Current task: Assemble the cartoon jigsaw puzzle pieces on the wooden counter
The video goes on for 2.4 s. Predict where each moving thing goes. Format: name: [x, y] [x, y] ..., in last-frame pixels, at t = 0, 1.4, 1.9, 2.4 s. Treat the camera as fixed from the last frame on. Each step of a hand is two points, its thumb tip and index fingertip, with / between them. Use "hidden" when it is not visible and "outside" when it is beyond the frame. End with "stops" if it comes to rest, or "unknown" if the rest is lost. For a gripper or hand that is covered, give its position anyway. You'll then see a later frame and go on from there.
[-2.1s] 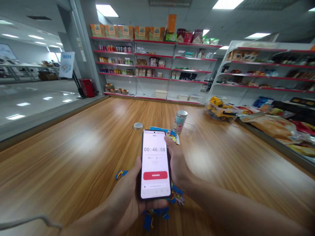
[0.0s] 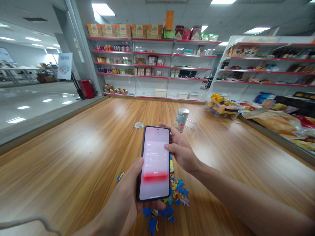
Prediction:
right hand: [164, 147]/[160, 126] [163, 159]/[162, 122] stops

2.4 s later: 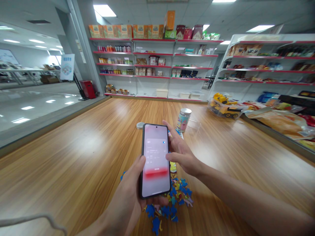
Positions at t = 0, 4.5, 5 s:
right hand: [165, 157]/[164, 121] [171, 139]/[169, 136] [171, 139]/[169, 136]

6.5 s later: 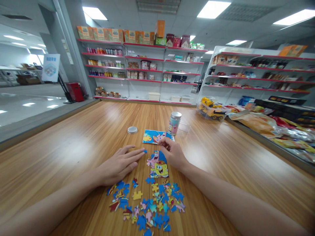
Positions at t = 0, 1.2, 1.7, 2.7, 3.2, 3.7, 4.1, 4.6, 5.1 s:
blue jigsaw piece: [145, 151] [146, 151] [144, 157] hidden hidden hidden hidden [141, 158] [141, 158]
pink patterned jigsaw piece: [181, 207] [181, 207] [181, 207] hidden hidden hidden [154, 156] [159, 153] [158, 155]
left hand: [136, 163]/[146, 153] [145, 152]/[149, 152] [144, 155]/[145, 157] [148, 169]/[158, 162] [149, 169]/[158, 162] [148, 164]/[158, 162] [148, 165]/[156, 163] [147, 161]/[155, 161] [147, 160]/[154, 160]
right hand: [160, 146]/[158, 145] [160, 152]/[155, 150] [160, 153]/[158, 151] [183, 217]/[182, 203] [174, 223]/[177, 234] [171, 182]/[181, 183] [157, 158]/[159, 162] [162, 153]/[157, 150] [163, 158]/[157, 158]

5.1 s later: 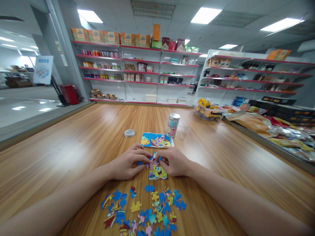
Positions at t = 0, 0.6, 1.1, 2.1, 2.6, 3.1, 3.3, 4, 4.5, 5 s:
pink patterned jigsaw piece: [157, 159] [156, 159] [155, 161] [152, 163] [151, 163] [150, 164] [150, 164] [150, 164] stops
left hand: [145, 166]/[153, 165] [144, 171]/[155, 169] [146, 170]/[157, 168] [144, 170]/[151, 167] [146, 171]/[151, 171] [147, 172]/[151, 171] [146, 172]/[150, 171] [145, 173]/[148, 173] [145, 173]/[146, 172] [144, 164]/[147, 165]

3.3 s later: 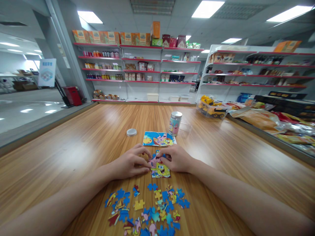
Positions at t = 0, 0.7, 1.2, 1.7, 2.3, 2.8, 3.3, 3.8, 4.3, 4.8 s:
left hand: [149, 171]/[153, 170] [148, 172]/[151, 172] [148, 171]/[149, 171] [147, 162]/[150, 164] [147, 168]/[150, 169] [148, 168]/[150, 169] [148, 167]/[150, 170] [146, 167]/[152, 170] [146, 160]/[146, 163] [146, 149]/[138, 157]
right hand: [162, 159]/[158, 159] [163, 159]/[158, 159] [162, 159]/[158, 159] [164, 160]/[156, 161] [164, 165]/[154, 168] [164, 166]/[152, 169] [169, 165]/[161, 170] [165, 164]/[157, 169] [164, 161]/[157, 163] [167, 150]/[162, 150]

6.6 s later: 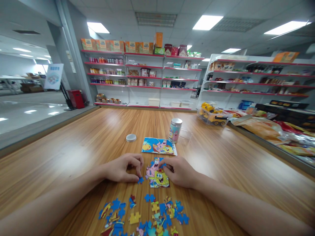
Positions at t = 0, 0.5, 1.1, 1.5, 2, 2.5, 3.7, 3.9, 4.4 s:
blue jigsaw piece: [141, 180] [142, 177] [139, 179] [140, 194] [141, 203] stops
small pink jigsaw piece: [142, 225] [142, 225] [142, 225] [142, 225] [142, 225] [143, 224] [142, 167] [142, 173] [151, 176]
left hand: [142, 182]/[140, 180] [140, 177]/[140, 178] [139, 177]/[136, 177] [139, 192]/[136, 192] [142, 204]/[140, 202] [148, 228]/[135, 199] [144, 168]/[129, 172] [144, 177]/[138, 175] [149, 178]/[156, 177]

